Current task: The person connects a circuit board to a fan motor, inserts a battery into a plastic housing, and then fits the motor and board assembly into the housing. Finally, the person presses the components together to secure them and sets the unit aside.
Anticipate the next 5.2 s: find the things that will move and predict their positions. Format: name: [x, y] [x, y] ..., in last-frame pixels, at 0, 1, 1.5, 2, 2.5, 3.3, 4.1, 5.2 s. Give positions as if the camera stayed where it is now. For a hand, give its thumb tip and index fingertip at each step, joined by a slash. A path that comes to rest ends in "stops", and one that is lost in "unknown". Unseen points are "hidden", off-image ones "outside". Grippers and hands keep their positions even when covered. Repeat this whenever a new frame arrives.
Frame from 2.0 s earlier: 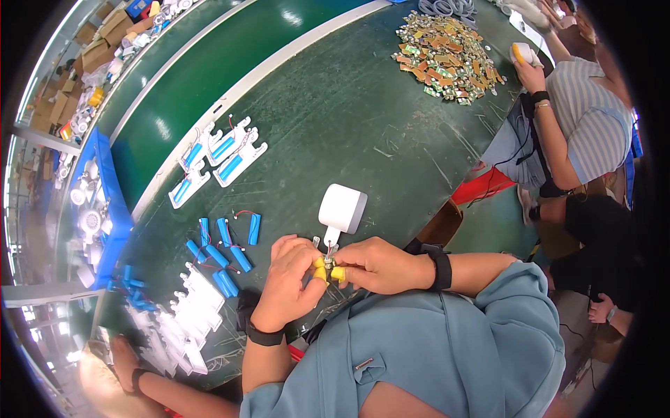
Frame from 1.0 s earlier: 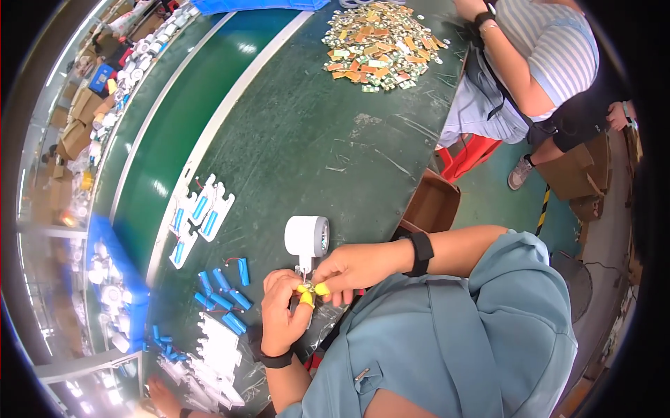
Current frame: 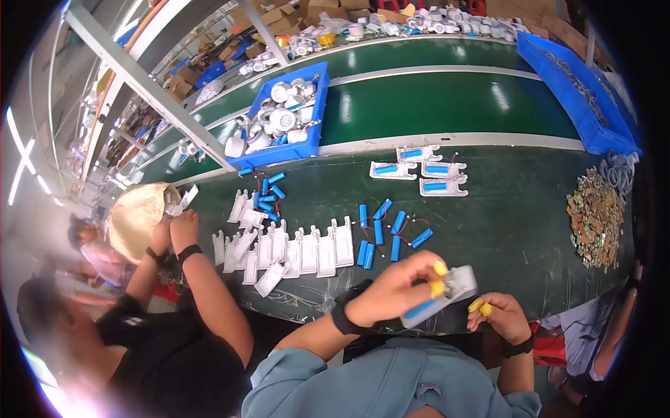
white fan motor with circuit board: [461, 282] [197, 207] [197, 207] [197, 207] hidden hidden hidden hidden
white housing with blue battery: [424, 310] [214, 199] [214, 199] [214, 199] hidden hidden hidden hidden
white housing with blue battery: [442, 187] [442, 187] [442, 187] [476, 268] [478, 279] [453, 252] stops
blue battery with wire: [396, 248] [396, 248] [396, 248] [396, 248] [396, 248] [385, 281] [451, 313] [429, 317]
white plastic housing: [343, 243] [343, 243] [343, 243] [343, 243] [343, 243] [343, 243] [351, 252] [428, 311]
left hand: [433, 288]/[442, 271] [303, 213]/[304, 202] [441, 249]/[446, 222] [444, 299]/[458, 273] [464, 284]/[473, 272] [376, 300]/[379, 284] [352, 289]/[354, 271] [405, 328]/[410, 293]
right hand: [484, 307]/[471, 310] [489, 302]/[475, 303] [484, 301]/[470, 296] [478, 302]/[462, 298] [474, 311]/[462, 314] [450, 325]/[445, 304] [468, 322]/[462, 306] [442, 329]/[440, 315]

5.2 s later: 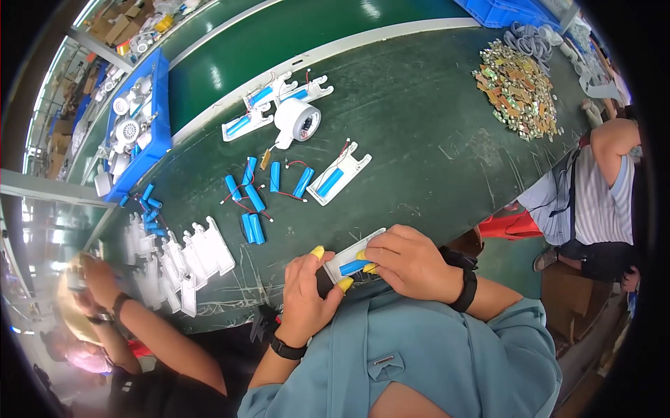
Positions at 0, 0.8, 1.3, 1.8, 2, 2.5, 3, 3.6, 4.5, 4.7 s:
blue battery with wire: [354, 266] [346, 265] [287, 261] [287, 261] [287, 261] [291, 255] hidden hidden hidden hidden
white plastic housing: [351, 258] [344, 260] [293, 251] [293, 251] [293, 251] [300, 240] [351, 264] [359, 269] stops
white fan motor with circuit board: [297, 120] [297, 120] [297, 120] [345, 142] [378, 166] [395, 164] [404, 206] stops
left hand: [340, 283]/[319, 249] [335, 283]/[319, 250] [263, 185]/[249, 165] [374, 176]/[378, 160] [399, 241]/[408, 220] [300, 248]/[297, 232] [348, 271]/[352, 259] [362, 277]/[366, 264] stops
right hand: [379, 269]/[367, 258] [371, 269]/[357, 255] [392, 248]/[383, 235] [407, 208]/[385, 203] [410, 201]/[389, 208] [435, 206]/[417, 192] [388, 266]/[377, 274] stops

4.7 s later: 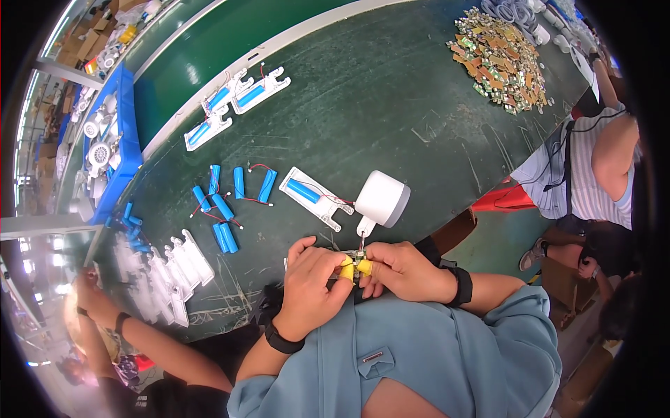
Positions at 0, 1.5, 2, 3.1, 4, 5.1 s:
white plastic housing: [335, 270] [332, 263] [327, 264] [100, 273] hidden hidden
white fan motor with circuit board: [382, 200] [366, 202] [359, 200] [109, 257] hidden hidden
left hand: [343, 273]/[344, 262] [337, 275]/[344, 260] [329, 272]/[338, 257] [85, 270]/[83, 261] [213, 286]/[193, 276] [266, 242]/[267, 225]
right hand: [368, 264]/[363, 273] [362, 263]/[344, 269] [355, 261]/[342, 269] [373, 256]/[364, 257] [400, 256]/[403, 253] [350, 237]/[349, 226]

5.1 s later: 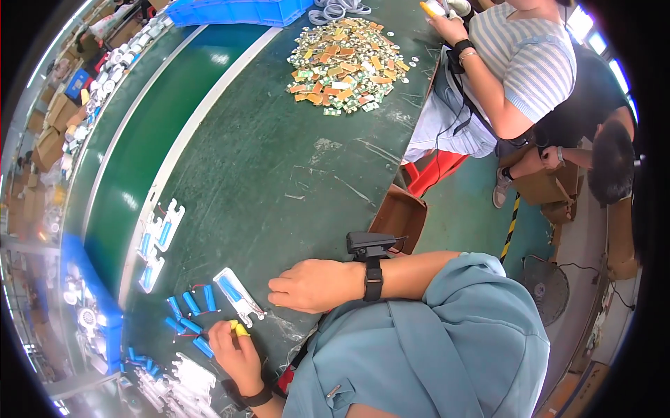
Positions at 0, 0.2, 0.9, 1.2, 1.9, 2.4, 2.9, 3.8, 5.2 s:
white housing with blue battery: [237, 295] [237, 295] [237, 295] [237, 295] [249, 286] [189, 235] stops
blue battery with wire: [209, 298] [209, 298] [209, 298] [209, 298] [212, 290] [269, 344] [268, 344] [290, 330] [206, 276]
white plastic housing: [196, 372] [196, 372] [196, 372] [196, 372] [196, 372] [189, 364] [240, 373] [284, 327] [217, 275]
left hand: [238, 336]/[230, 324] [238, 336]/[230, 326] [273, 336]/[262, 320] [236, 348]/[226, 338] [233, 314]/[217, 296] [226, 369]/[209, 363] [263, 393]/[248, 391] [301, 340]/[259, 323] [256, 315]/[227, 300]
right hand: [291, 303]/[284, 297] [291, 306]/[283, 300] [292, 298]/[269, 291] [293, 297]/[275, 290] [291, 285]/[281, 276] [297, 329]/[268, 323] [293, 345]/[275, 335] [310, 322]/[296, 319] [308, 266]/[293, 256]

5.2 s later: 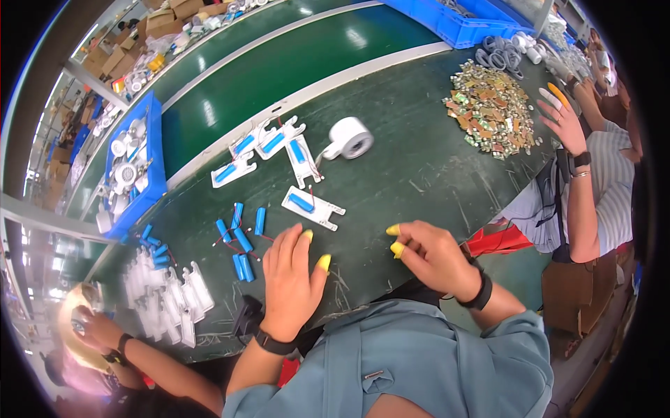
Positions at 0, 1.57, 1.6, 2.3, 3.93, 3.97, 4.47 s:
blue battery with wire: [300, 203] [313, 233] [315, 235] [343, 268] stops
white plastic housing: [312, 208] [323, 247] [324, 250] [348, 281] [340, 285] [338, 285] [333, 290]
white fan motor with circuit board: [350, 139] [390, 230] [391, 230] [391, 230] [390, 239] [390, 239] [397, 237]
left hand: [320, 265]/[308, 235] [325, 253]/[321, 239] [326, 257]/[323, 244] [349, 296]/[352, 283] [329, 300]/[336, 291] [328, 300]/[336, 291] [322, 296]/[325, 290]
right hand: [400, 247]/[394, 232] [374, 285]/[365, 286] [374, 285]/[365, 287] [372, 288]/[365, 296] [353, 297]/[341, 306] [351, 297]/[340, 307] [357, 296]/[345, 304]

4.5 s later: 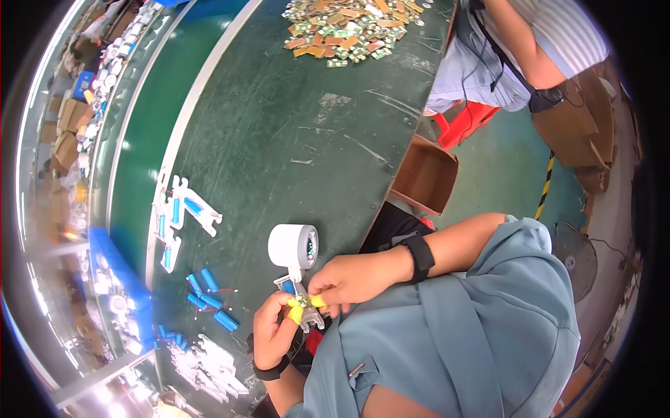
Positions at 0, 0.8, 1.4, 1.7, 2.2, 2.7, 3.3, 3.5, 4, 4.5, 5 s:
blue battery with wire: [289, 287] hidden hidden [202, 407] stops
white plastic housing: [299, 302] [289, 318] [217, 388] [198, 405] stops
white fan motor with circuit board: [293, 247] [270, 295] [192, 402] outside stops
blue battery with wire: [229, 320] [229, 320] [229, 320] [229, 320] [262, 318] [235, 334] [235, 334] [235, 334] hidden hidden hidden
blue battery with wire: [223, 322] [223, 322] [223, 322] [223, 322] [265, 312] [248, 320] [228, 330] stops
white fan motor with circuit board: hidden hidden hidden hidden hidden [249, 122] [255, 110] [243, 156] [287, 227] [290, 230] [294, 237]
left hand: [295, 312]/[294, 305] [266, 319]/[263, 310] [191, 409]/[190, 406] [199, 377]/[191, 375] [292, 314]/[268, 304] [249, 290]/[243, 283] [222, 328]/[212, 315] [241, 327]/[231, 313] [297, 306]/[286, 297] [312, 302]/[302, 290] [314, 305]/[305, 295]
right hand: [318, 299]/[316, 309] [344, 267]/[340, 275] [345, 263]/[338, 270] [342, 263]/[337, 268] [343, 271]/[334, 275] [338, 276]/[329, 278] [222, 155]/[230, 157] [268, 190]/[265, 183] [322, 280]/[318, 283] [326, 283]/[323, 291] [331, 288]/[327, 293]

